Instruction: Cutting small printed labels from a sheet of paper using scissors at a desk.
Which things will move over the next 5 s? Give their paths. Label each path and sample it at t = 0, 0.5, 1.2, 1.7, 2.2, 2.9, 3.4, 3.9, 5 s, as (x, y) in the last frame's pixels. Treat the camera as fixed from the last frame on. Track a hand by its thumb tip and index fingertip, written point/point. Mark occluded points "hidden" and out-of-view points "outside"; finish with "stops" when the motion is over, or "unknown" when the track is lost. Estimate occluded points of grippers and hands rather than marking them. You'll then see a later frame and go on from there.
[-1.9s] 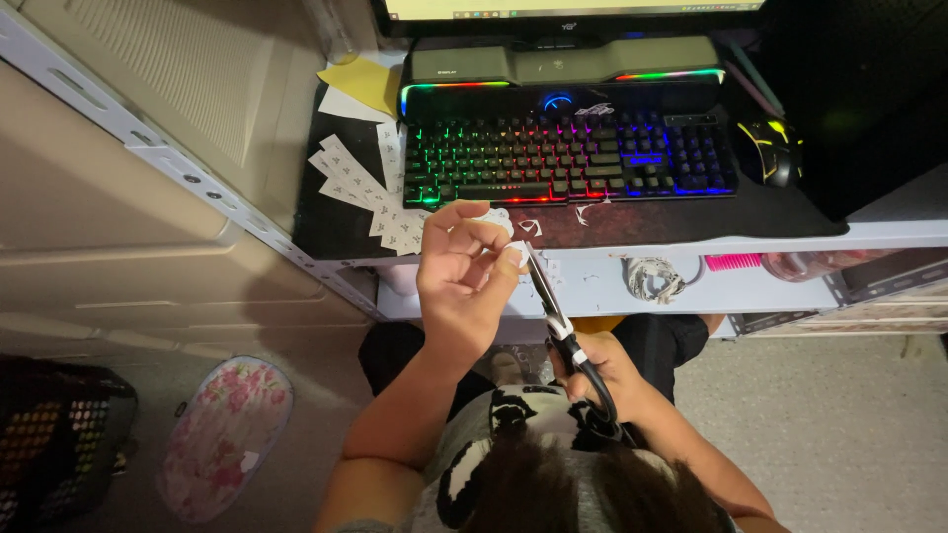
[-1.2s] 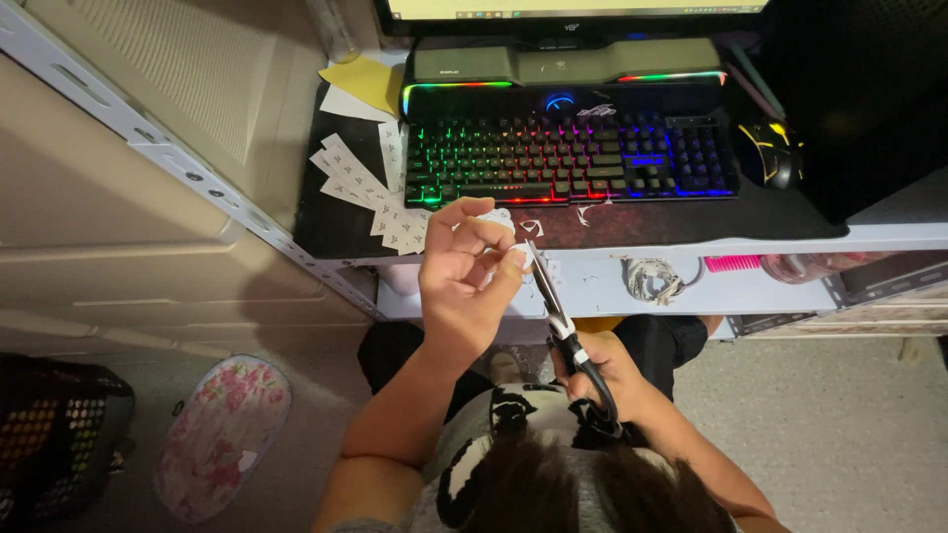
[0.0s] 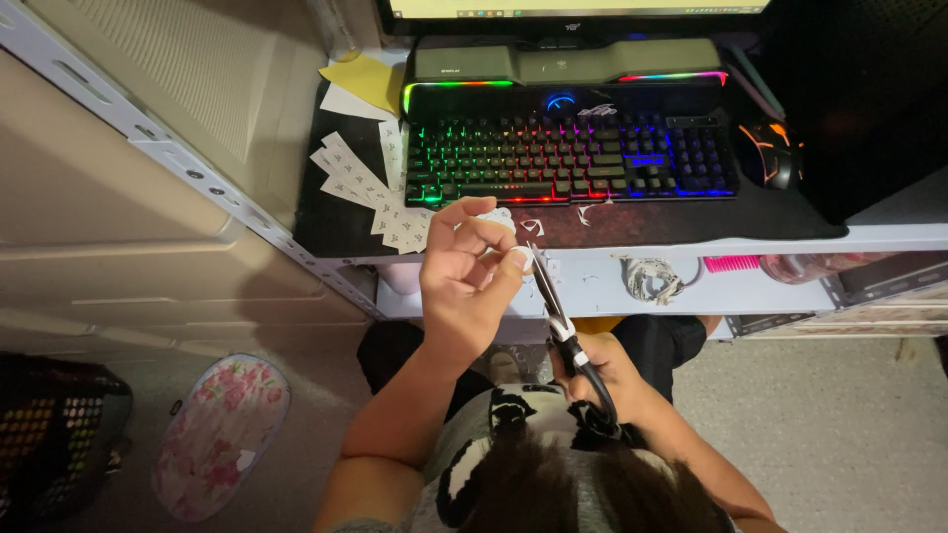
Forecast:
black-handled scissors: (563, 327) (563, 327) (571, 333) (547, 335) (523, 341) (516, 351) stops
round white paper label: (523, 258) (521, 258) (537, 223) stops
left hand: (520, 254)/(491, 204) (519, 254)/(490, 204) (540, 228)/(536, 210) (397, 226)/(362, 217) (393, 226)/(372, 220) (389, 231)/(385, 227) (405, 222)/(376, 218) (400, 222)/(389, 211) (392, 221)/(379, 196)
right hand: (567, 391)/(571, 390) (565, 392)/(570, 388) (568, 382)/(565, 392) (538, 377)/(555, 379) (521, 384)/(544, 375) (520, 391)/(538, 385) stops

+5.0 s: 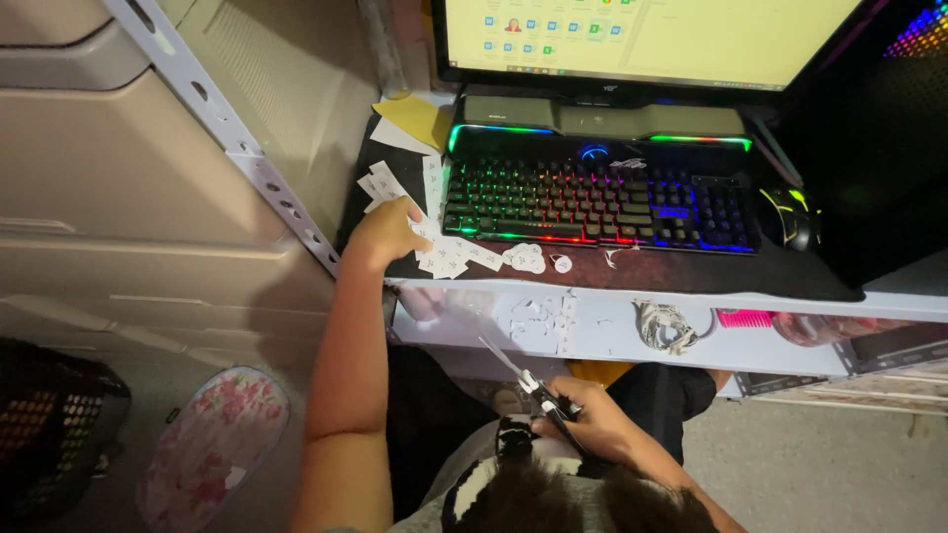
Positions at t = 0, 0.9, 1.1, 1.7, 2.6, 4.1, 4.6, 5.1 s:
black-handled scissors: (530, 383) (533, 384) (541, 374) (564, 338) (545, 342) (544, 327) (562, 333) (547, 332)
short printed label strip: (422, 232) (428, 229) (443, 210) (520, 223) (416, 226) (531, 259) (559, 278) (539, 276)
left hand: (426, 248)/(416, 223) (426, 240)/(423, 221) (446, 215)/(440, 185) (500, 226)/(496, 213) (404, 226)/(394, 228) (513, 271)/(516, 251) (534, 290)/(539, 259) (511, 287)/(541, 264)
right hand: (532, 424)/(551, 417) (534, 424)/(559, 419) (538, 420)/(562, 410) (543, 388)/(553, 366) (536, 385)/(550, 377) (545, 380)/(528, 364) (564, 391)/(557, 386) (551, 381)/(550, 379)

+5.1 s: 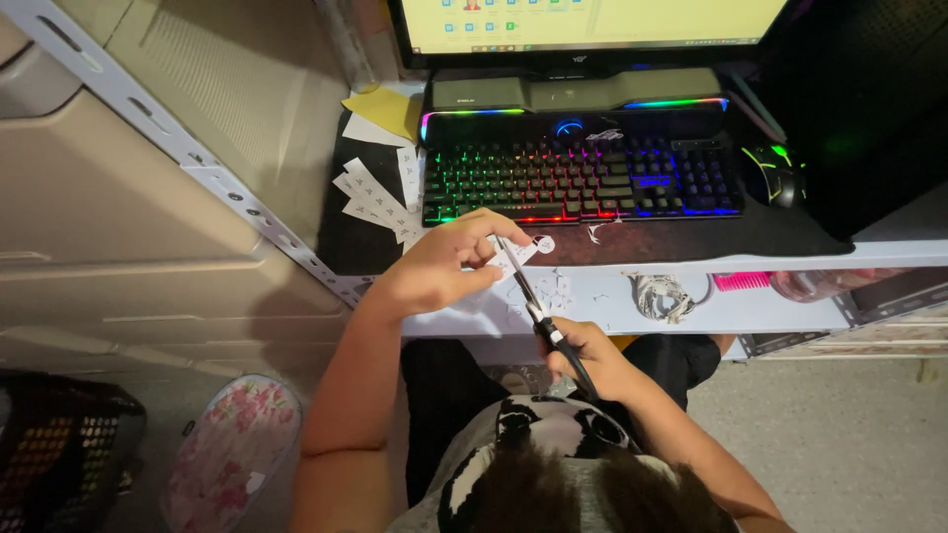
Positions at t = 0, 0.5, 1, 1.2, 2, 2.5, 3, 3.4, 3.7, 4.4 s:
black-handled scissors: (536, 312) (524, 302) (523, 310) (527, 314) (569, 310) stops
short printed label strip: (511, 258) (490, 249) (421, 197) (388, 205) (409, 224) stops
square white paper label: hidden hidden (412, 218) (433, 223) (552, 255) (557, 265) stops
left hand: (491, 271)/(519, 245) (470, 264)/(494, 240) (417, 231)/(423, 193) (400, 221)/(387, 193) (556, 267)/(544, 271) (562, 280)/(542, 289) (552, 277)/(535, 290) stops
right hand: (543, 361)/(544, 359) (525, 348)/(537, 347) (524, 353)/(544, 354) (530, 359)/(549, 361) (568, 378)/(539, 333) (582, 382)/(548, 349) (586, 383)/(546, 357) (589, 385)/(548, 357) (586, 384)/(545, 354) (587, 382)/(553, 358)

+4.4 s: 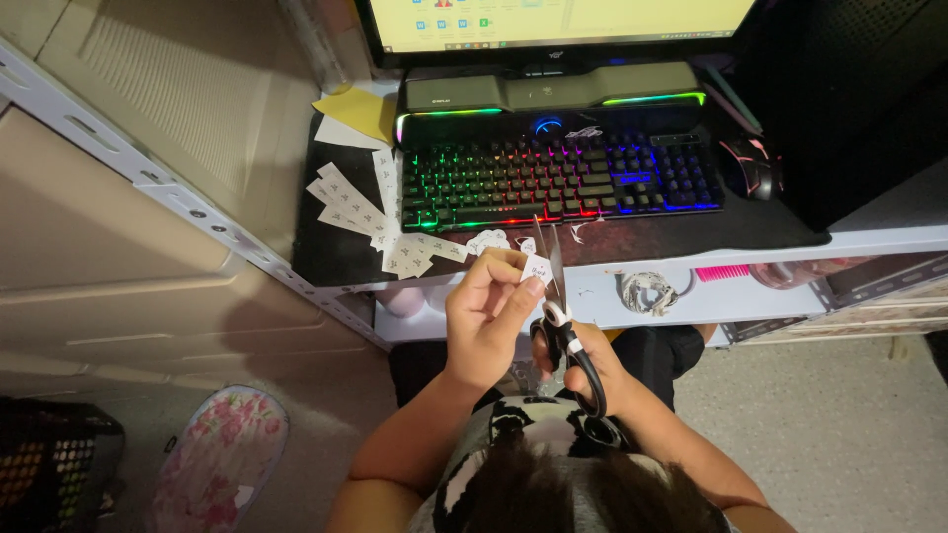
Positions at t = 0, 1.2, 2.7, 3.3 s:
square white paper label: (536, 269) (532, 267) (521, 266) (517, 266)
left hand: (535, 283)/(519, 292) (529, 278)/(516, 287) (516, 266)/(506, 282) (509, 263)/(499, 278)
right hand: (574, 388)/(539, 363) (574, 387)/(545, 370) (567, 390)/(551, 382) (565, 390)/(553, 385)

